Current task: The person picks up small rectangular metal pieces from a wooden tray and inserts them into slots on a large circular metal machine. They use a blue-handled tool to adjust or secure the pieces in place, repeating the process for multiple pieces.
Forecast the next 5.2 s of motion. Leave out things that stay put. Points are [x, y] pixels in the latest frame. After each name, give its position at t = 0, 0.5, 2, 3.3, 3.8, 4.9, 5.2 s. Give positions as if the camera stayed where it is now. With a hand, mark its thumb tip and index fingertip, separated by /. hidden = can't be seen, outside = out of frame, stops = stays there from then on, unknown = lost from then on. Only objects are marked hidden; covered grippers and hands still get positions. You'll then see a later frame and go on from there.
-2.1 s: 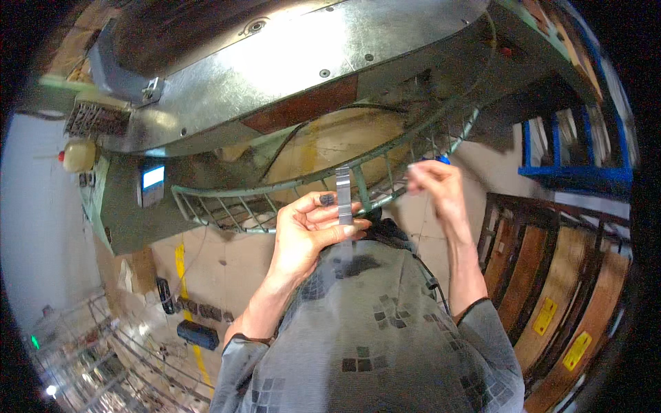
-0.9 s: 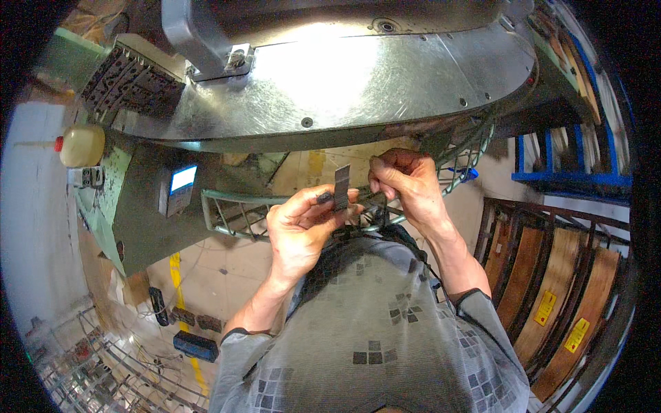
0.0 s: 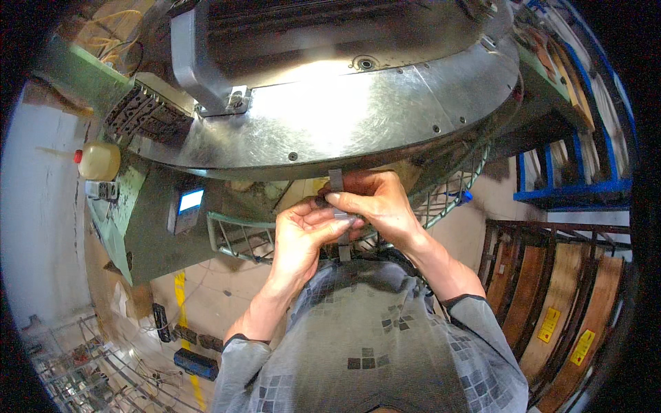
bundle of thin metal needles: [338, 201] [350, 230] [337, 222] [365, 229] [387, 245] [384, 237] [371, 206]
left hand: [344, 222]/[341, 202] [347, 254]/[348, 235] [330, 246]/[331, 220] [369, 247]/[366, 222] [391, 264]/[391, 239] [384, 251]/[384, 232] [392, 225]/[381, 194]
right hand: [333, 196]/[329, 194] [347, 200]/[352, 207] [356, 193]/[348, 206] [362, 206]/[355, 204] [386, 228]/[378, 224] [402, 237]/[391, 223] [379, 232]/[369, 205]

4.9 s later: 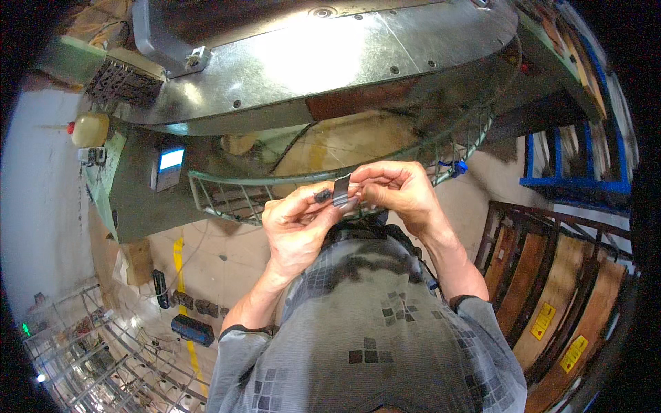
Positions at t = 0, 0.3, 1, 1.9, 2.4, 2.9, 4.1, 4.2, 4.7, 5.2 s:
bundle of thin metal needles: [342, 191] [317, 153] outside hidden hidden hidden hidden hidden hidden hidden
left hand: [340, 206]/[339, 184] [334, 172]/[321, 136] outside outside outside outside stops
right hand: [363, 193]/[353, 178] [332, 184]/[323, 155] outside outside outside outside outside outside outside outside

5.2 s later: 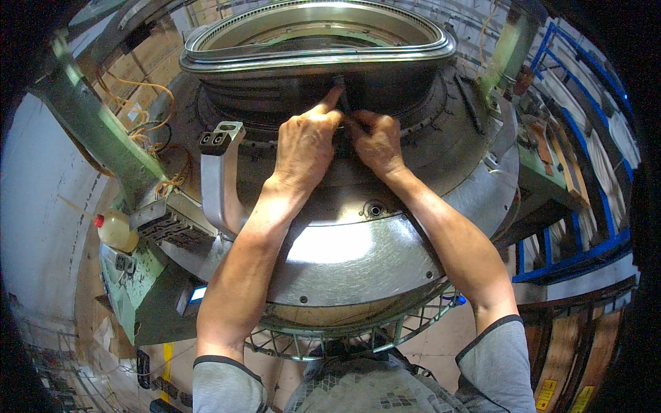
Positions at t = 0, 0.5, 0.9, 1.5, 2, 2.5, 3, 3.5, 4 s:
bundle of thin metal needles: hidden hidden hidden hidden hidden [307, 89] [330, 126] [320, 124] hidden
small strip of metal needles: [343, 96] [340, 101] [337, 118] hidden hidden hidden hidden hidden hidden
left hand: [320, 132]/[333, 125] [308, 127]/[315, 126] [311, 137]/[315, 138] [309, 119]/[318, 118] [305, 111]/[317, 96] [307, 106]/[313, 95] [330, 127]/[328, 122] [318, 120]/[319, 113] [304, 107]/[303, 95]
right hand: [346, 121]/[347, 117] [338, 126]/[343, 129] [354, 162]/[358, 165] [340, 101]/[358, 102] [345, 94]/[335, 96] [335, 95]/[328, 95] [336, 145]/[332, 138] [368, 126]/[373, 130] [465, 279]/[486, 270]

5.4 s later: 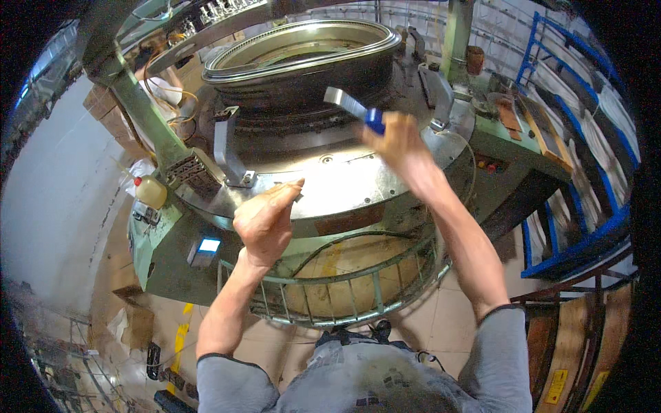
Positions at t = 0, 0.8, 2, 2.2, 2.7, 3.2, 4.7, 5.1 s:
bundle of thin metal needles: [297, 192] hidden hidden hidden hidden [401, 294] [295, 101] [288, 90]
blue air blow gun: [374, 120] [437, 262] [409, 307] [404, 333] [403, 299] [459, 275] [422, 269] [422, 269]
left hand: [293, 193]/[296, 188] [356, 300]/[363, 286] [376, 325]/[390, 323] [369, 334]/[384, 337] [375, 319]/[388, 315] [395, 296]/[402, 287] [295, 103]/[299, 101] [296, 100]/[293, 94]
right hand: [372, 127]/[386, 140] [437, 253]/[425, 250] [480, 243]/[468, 259] [479, 249]/[476, 267] [455, 282]/[446, 269] [454, 269]/[457, 269] [318, 117]/[321, 123] [322, 120]/[322, 119]

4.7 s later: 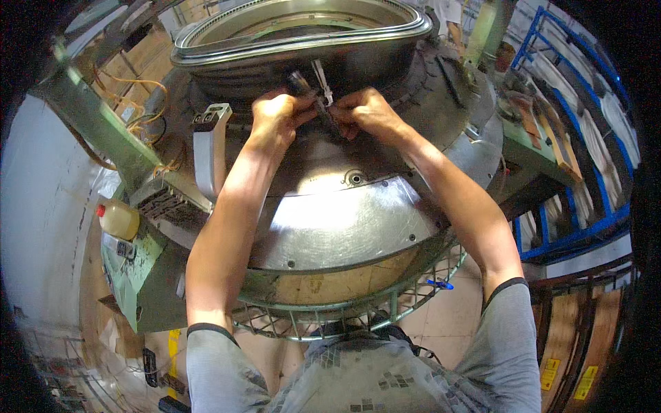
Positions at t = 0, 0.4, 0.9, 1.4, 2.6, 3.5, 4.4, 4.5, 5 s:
bundle of thin metal needles: [305, 91] [295, 74] [307, 79] [319, 84] hidden hidden hidden hidden hidden
left hand: [305, 93]/[309, 90] [307, 90]/[303, 81] [308, 99]/[314, 92] [320, 95]/[320, 86] [309, 106]/[319, 95] [309, 111]/[319, 98] stops
right hand: [332, 111]/[335, 119] [337, 116]/[335, 114] [337, 111]/[337, 110] [333, 123]/[330, 120] [334, 104]/[333, 102] stops

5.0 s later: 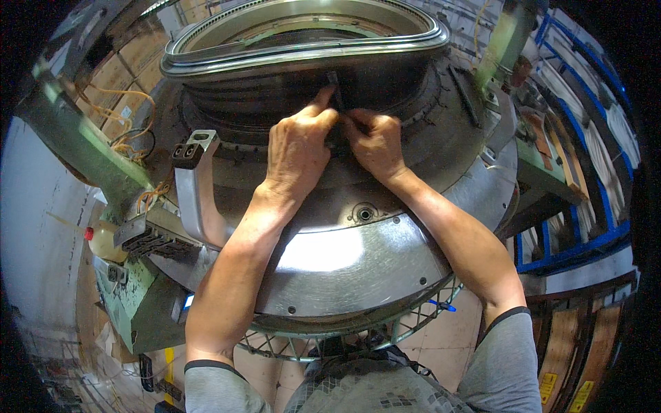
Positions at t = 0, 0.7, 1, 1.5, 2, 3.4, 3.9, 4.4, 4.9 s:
left hand: [315, 135]/[325, 122] [316, 133]/[328, 122] [315, 132]/[329, 120] [302, 127]/[312, 121] [302, 127]/[315, 122] [291, 107]/[299, 85] [290, 106]/[296, 85] [291, 103]/[296, 85] [301, 103]/[298, 88]
right hand: [343, 120]/[341, 118] [343, 119]/[345, 117] [344, 118]/[345, 117] [331, 124]/[335, 126] [343, 138]/[344, 137] [337, 78]/[329, 74] [331, 112]/[337, 113] [339, 112]/[345, 113] [339, 83]/[326, 75]

